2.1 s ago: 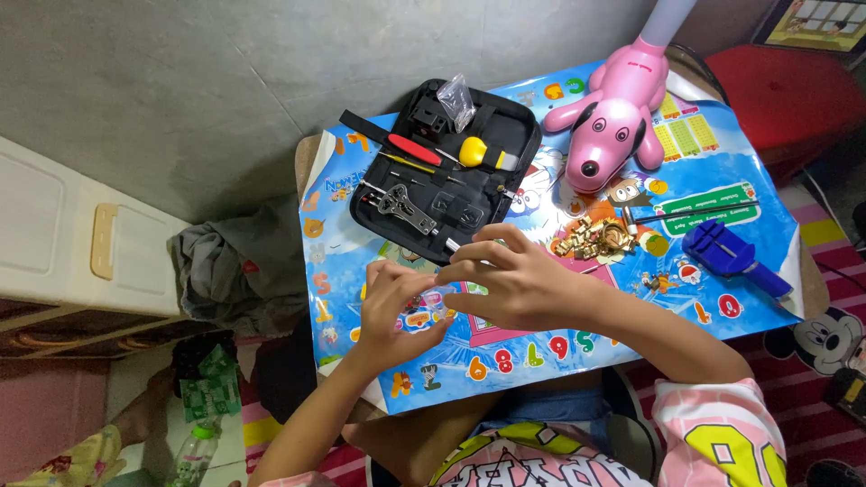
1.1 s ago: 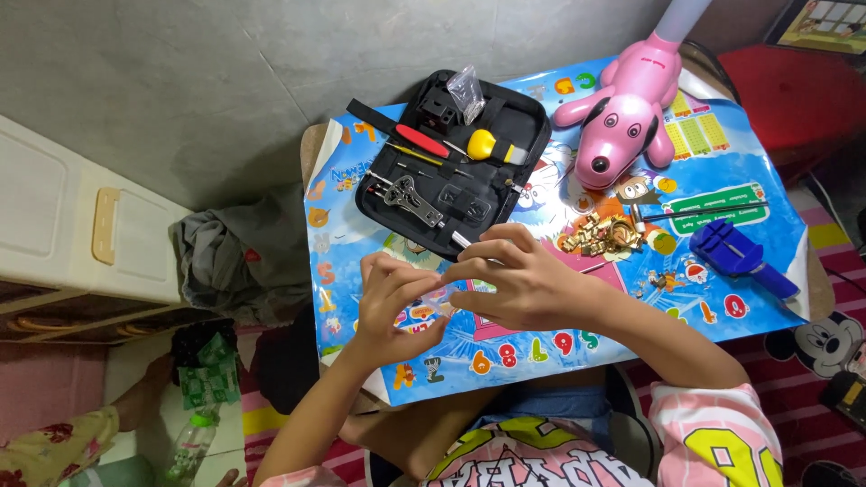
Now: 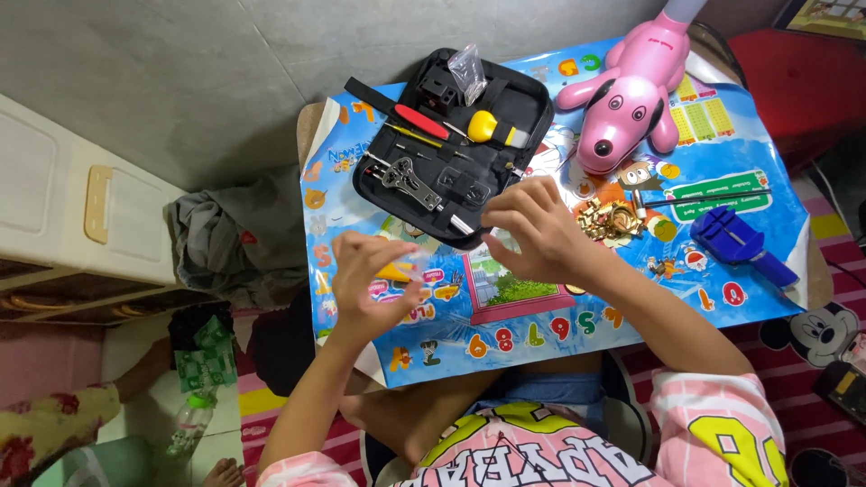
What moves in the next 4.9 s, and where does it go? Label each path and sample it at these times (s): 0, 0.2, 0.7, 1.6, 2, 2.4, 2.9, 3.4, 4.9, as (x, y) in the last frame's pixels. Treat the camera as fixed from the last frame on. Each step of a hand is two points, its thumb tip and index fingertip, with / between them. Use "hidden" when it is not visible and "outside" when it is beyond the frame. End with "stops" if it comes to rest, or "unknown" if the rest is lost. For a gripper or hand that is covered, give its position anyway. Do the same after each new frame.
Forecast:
small clear zip bag: (414, 265) (407, 259) (415, 262) (414, 263) (412, 261) (417, 258) (423, 265) (432, 267) (421, 263)
left hand: (422, 276)/(414, 249) (415, 271)/(403, 244) (425, 278)/(414, 248) (430, 276)/(419, 246) (424, 270)/(413, 241) (432, 270)/(414, 235) (434, 278)/(424, 249) (438, 281)/(436, 258) (438, 267)/(418, 244)
right hand: (483, 236)/(480, 222) (470, 268)/(463, 265) (442, 282)/(446, 278) (456, 266)/(454, 264) (461, 269)/(459, 263) (460, 266)/(462, 265) (469, 268)/(462, 270) (464, 271)/(454, 271) (457, 267)/(459, 269)

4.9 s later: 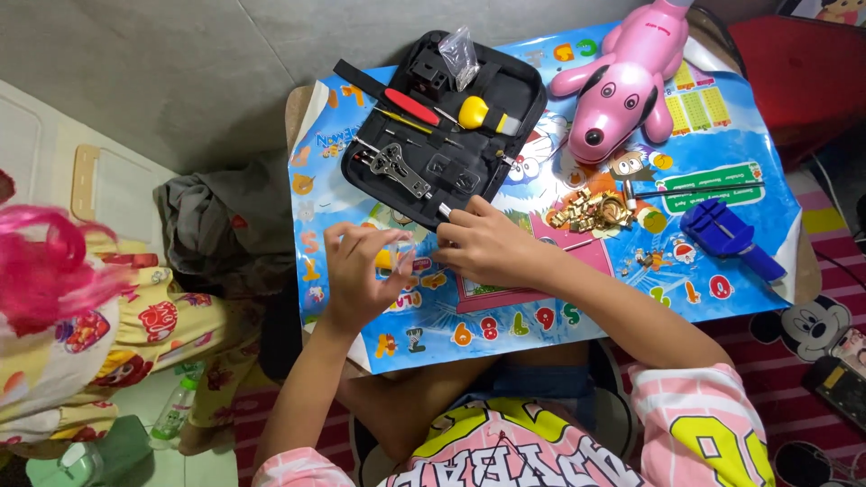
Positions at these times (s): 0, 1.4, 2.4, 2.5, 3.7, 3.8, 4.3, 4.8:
small clear zip bag: (403, 252) (415, 262) (418, 267) (417, 268) (409, 262) (409, 265) (398, 261) (395, 261)
left hand: (421, 256)/(400, 232) (431, 261)/(421, 243) (436, 265)/(429, 247) (437, 266)/(430, 247) (427, 260)/(411, 240) (427, 261)/(421, 243) (412, 257)/(401, 242) (413, 257)/(397, 241)
right hand: (441, 256)/(443, 259) (457, 262)/(466, 257) (438, 266)/(429, 267) (439, 265)/(429, 266) (424, 268)/(424, 263) (423, 264)/(420, 261) (444, 315)/(435, 308) (431, 325)/(437, 319)

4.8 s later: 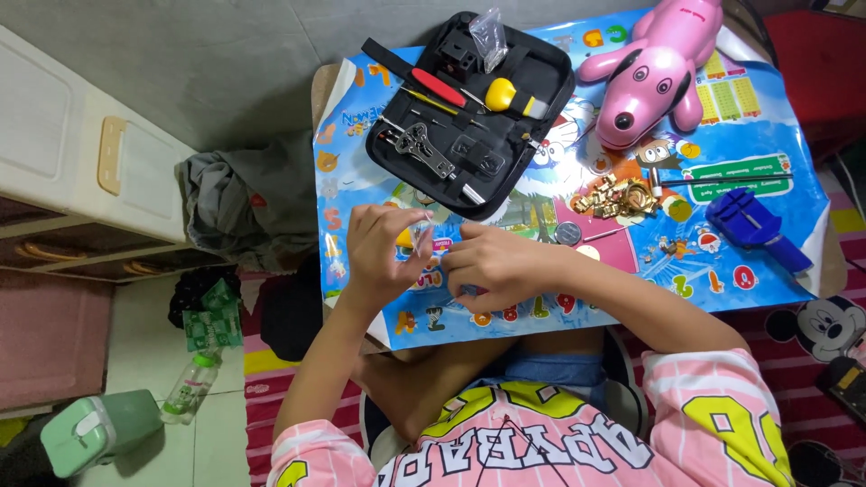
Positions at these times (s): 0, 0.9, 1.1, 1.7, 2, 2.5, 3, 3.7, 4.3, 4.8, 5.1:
small clear zip bag: (422, 234) (425, 241) (426, 243) (431, 249) (427, 242) (436, 244) (444, 254) (454, 235) (452, 246) stops
left hand: (439, 231)/(426, 214) (434, 236)/(425, 219) (436, 240)/(428, 221) (448, 247)/(448, 230) (439, 240)/(433, 223) (450, 239)/(447, 224) (462, 257)/(461, 237) (456, 256)/(455, 233) (461, 233)/(462, 231) (464, 240)/(467, 234) (463, 242)/(467, 232)
right hand: (454, 301)/(460, 295) (463, 288)/(465, 292) (470, 292)/(464, 293) (443, 243)/(442, 254) (503, 281)/(496, 270) (481, 262)/(476, 257) (462, 250)/(455, 248) (475, 241)/(474, 244) (480, 236)/(483, 238) (477, 241)/(481, 243) (476, 242)/(480, 244)

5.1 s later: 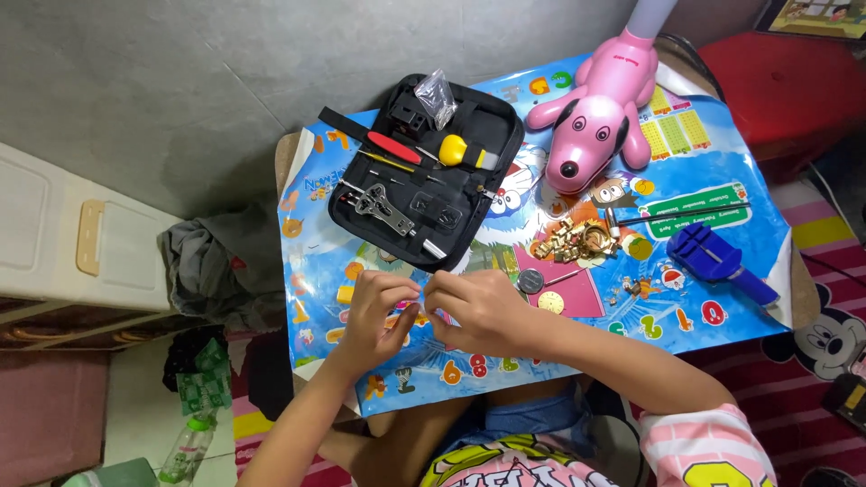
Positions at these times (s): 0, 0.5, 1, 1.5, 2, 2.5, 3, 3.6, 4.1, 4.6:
small clear zip bag: (418, 302) (413, 304) (412, 114) (428, 100) stops
gold watch band links: (564, 243) (564, 243) (564, 243) (564, 243) (570, 252) (576, 260) (577, 262) hidden hidden hidden
left hand: (421, 308)/(422, 299) (409, 299)/(409, 300) (403, 94)/(408, 102) (447, 119)/(447, 92) (573, 265)/(603, 242) (543, 280)/(572, 256) (532, 258)/(574, 254) (542, 256)/(601, 272) (543, 256)/(593, 271) (546, 264)/(579, 269)
right hand: (429, 311)/(433, 313) (428, 292)/(427, 287) (445, 412)/(439, 405) (451, 410)/(463, 411) (489, 478)/(484, 471) (616, 320)/(600, 322) (635, 285)/(614, 267) (647, 259)/(617, 247) (634, 277)/(608, 284) (673, 286)/(640, 292)

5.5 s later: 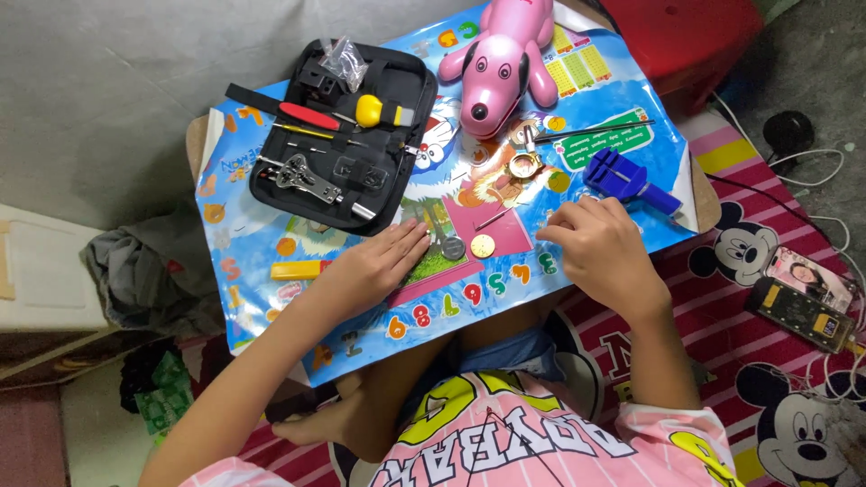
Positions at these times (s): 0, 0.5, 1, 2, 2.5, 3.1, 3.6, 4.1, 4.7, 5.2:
gold watch case: (524, 165) (524, 165) (524, 165) (515, 164) (508, 162) (505, 307) (489, 282) (500, 265) (511, 256) (559, 258)
left hand: (402, 261)/(431, 240) (387, 291)/(413, 274) (452, 361)/(456, 329) (396, 444)/(404, 414) (434, 439)/(455, 422) (490, 339)/(486, 319) (474, 304)/(490, 309) (480, 287)/(484, 292) (494, 274)/(501, 276) (539, 267)/(538, 278)
right hand: (574, 227)/(545, 242) (534, 282)/(516, 284) (534, 341)/(526, 328) (528, 166)/(533, 174) (511, 165)/(522, 171) (499, 328)/(508, 315) (492, 294)/(489, 291) (513, 269)/(503, 271) (524, 256)/(512, 257) (567, 255)/(570, 263)

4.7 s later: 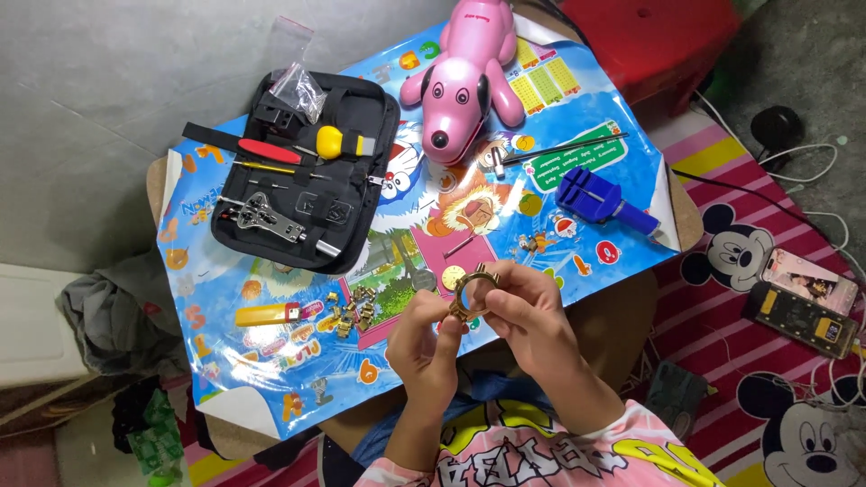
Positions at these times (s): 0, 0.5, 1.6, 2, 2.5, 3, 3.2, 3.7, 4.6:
gold watch case: (476, 294) (535, 293) (615, 225) (588, 178) (563, 166) hidden hidden hidden hidden
left hand: (454, 320)/(464, 319) (503, 308)/(504, 318) (593, 236)/(600, 239) (579, 195)/(573, 191) (530, 178)/(537, 165) (535, 183)/(535, 166) (538, 171)/(541, 144) (593, 181)/(579, 168) (585, 168)/(578, 166)
right hand: (489, 294)/(478, 294) (534, 291)/(539, 299) (619, 204)/(620, 185) (611, 217)/(626, 195) (604, 214)/(619, 192) (602, 215)/(614, 191) (604, 216)/(615, 192) (611, 224)/(620, 193) (611, 225)/(619, 189)

